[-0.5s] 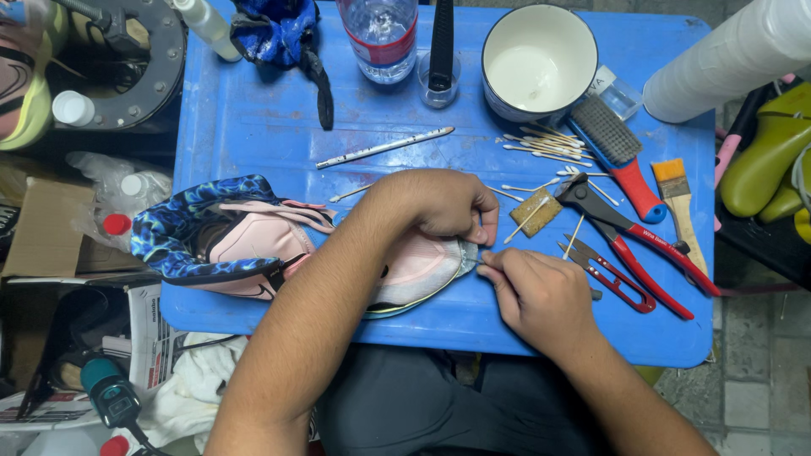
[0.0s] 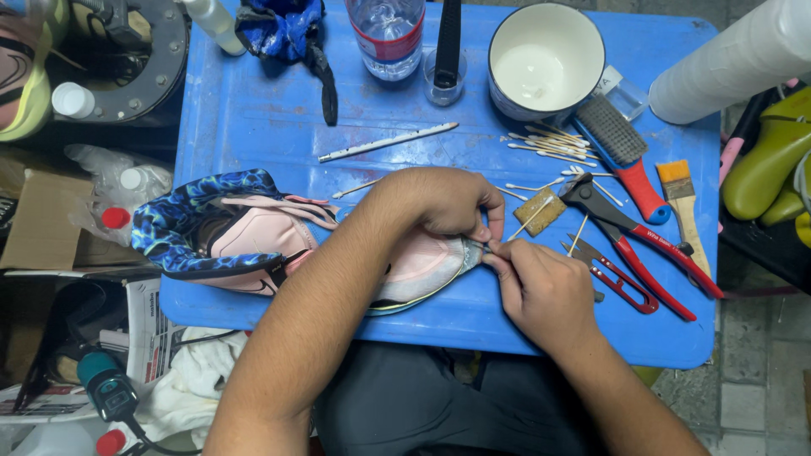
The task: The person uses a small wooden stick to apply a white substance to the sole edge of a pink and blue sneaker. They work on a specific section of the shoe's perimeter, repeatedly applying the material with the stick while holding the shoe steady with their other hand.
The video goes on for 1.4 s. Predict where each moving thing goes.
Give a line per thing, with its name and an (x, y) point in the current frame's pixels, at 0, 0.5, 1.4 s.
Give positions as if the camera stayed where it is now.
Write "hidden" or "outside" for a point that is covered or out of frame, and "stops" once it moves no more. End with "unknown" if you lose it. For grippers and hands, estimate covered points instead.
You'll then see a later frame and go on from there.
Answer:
thin gray stick tool: (541, 274) (553, 262) (551, 246)

